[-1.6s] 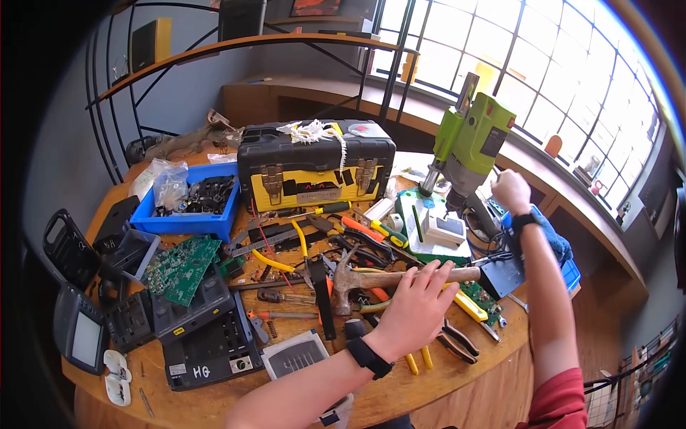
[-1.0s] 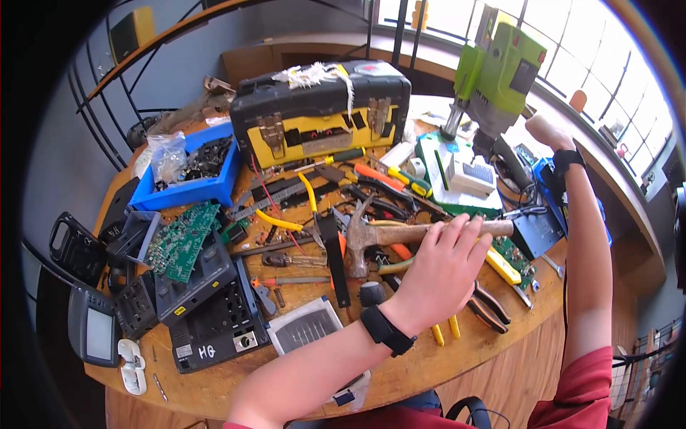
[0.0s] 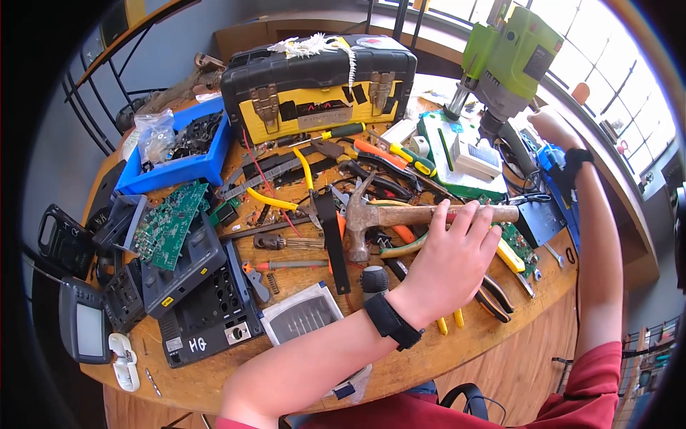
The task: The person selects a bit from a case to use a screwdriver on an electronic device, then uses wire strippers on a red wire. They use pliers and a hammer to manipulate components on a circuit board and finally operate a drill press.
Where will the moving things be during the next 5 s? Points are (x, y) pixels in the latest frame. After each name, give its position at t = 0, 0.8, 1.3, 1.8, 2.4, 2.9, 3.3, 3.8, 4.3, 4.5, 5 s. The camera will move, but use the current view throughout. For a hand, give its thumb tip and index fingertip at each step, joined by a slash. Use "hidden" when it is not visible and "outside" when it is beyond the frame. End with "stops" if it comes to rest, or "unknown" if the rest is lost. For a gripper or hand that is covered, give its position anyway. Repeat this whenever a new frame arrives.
left hand: (479, 263)/(493, 226) (477, 266)/(489, 234) (477, 264)/(486, 234) (477, 263)/(484, 234) (477, 262)/(485, 232) (479, 264)/(486, 233) (479, 261)/(485, 232) (479, 264)/(484, 237) stops
right hand: (536, 117)/(538, 129) (524, 119)/(524, 118) (534, 114)/(535, 117) (519, 119)/(519, 120) (515, 114)/(515, 118) (513, 115)/(513, 115) (528, 110)/(535, 121) (525, 121)/(523, 120) (515, 115)/(515, 120) (522, 113)/(523, 122) (512, 113)/(510, 120)

